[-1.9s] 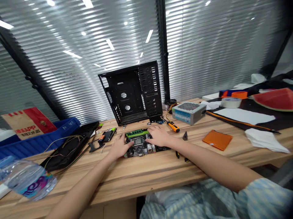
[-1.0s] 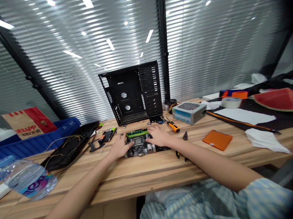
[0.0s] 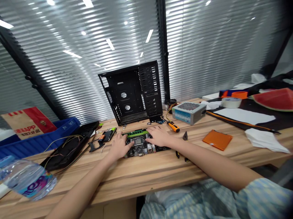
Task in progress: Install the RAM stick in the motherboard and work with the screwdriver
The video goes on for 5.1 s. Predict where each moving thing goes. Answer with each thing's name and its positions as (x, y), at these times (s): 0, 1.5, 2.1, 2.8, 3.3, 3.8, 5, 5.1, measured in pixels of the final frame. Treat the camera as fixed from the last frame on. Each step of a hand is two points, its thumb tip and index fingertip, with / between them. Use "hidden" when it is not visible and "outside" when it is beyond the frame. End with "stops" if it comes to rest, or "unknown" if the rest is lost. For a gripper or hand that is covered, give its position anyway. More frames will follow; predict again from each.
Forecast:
left hand: (133, 142)/(128, 137) (133, 144)/(126, 135) (133, 144)/(126, 136) (134, 143)/(126, 137) (132, 143)/(126, 138) (133, 144)/(127, 139) (132, 144)/(123, 134) (131, 143)/(122, 133)
right hand: (146, 139)/(147, 131) (144, 150)/(144, 133) (142, 150)/(144, 133) (142, 149)/(146, 134) (143, 150)/(145, 134) (144, 151)/(145, 133) (147, 146)/(148, 132) (148, 146)/(147, 132)

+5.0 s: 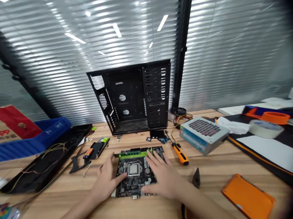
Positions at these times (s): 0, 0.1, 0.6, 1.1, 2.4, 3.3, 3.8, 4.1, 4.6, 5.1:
left hand: (123, 171)/(114, 153) (123, 170)/(113, 152) (120, 172)/(114, 152) (122, 175)/(114, 154) (124, 170)/(120, 153) (124, 169)/(122, 153) stops

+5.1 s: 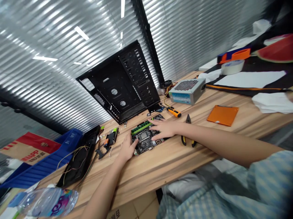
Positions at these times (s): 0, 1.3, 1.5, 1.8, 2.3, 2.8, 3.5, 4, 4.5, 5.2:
left hand: (137, 139)/(131, 131) (137, 139)/(131, 131) (137, 139)/(131, 131) (137, 139)/(131, 131) (136, 140)/(131, 132) (134, 137)/(132, 131) (138, 130)/(136, 125) (145, 128)/(141, 124) (140, 125)/(141, 124) (132, 129)/(132, 130)

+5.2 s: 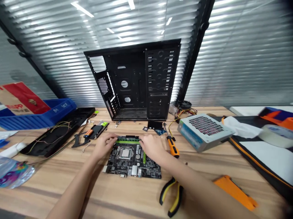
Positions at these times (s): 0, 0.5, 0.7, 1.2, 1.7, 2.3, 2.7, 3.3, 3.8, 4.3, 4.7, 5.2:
left hand: (118, 138)/(119, 138) (115, 138)/(116, 139) (116, 138)/(117, 139) (119, 139)/(120, 140) (120, 139)/(121, 139) (120, 140)/(121, 139) (120, 139)/(121, 137) (123, 141)/(125, 136) (123, 141)/(125, 135) (124, 141)/(125, 135) stops
right hand: (142, 141)/(141, 143) (137, 146)/(136, 138) (138, 146)/(137, 138) (140, 146)/(139, 138) (141, 147)/(139, 138) (141, 147)/(139, 138) (140, 148)/(139, 138) (140, 149)/(139, 137) stops

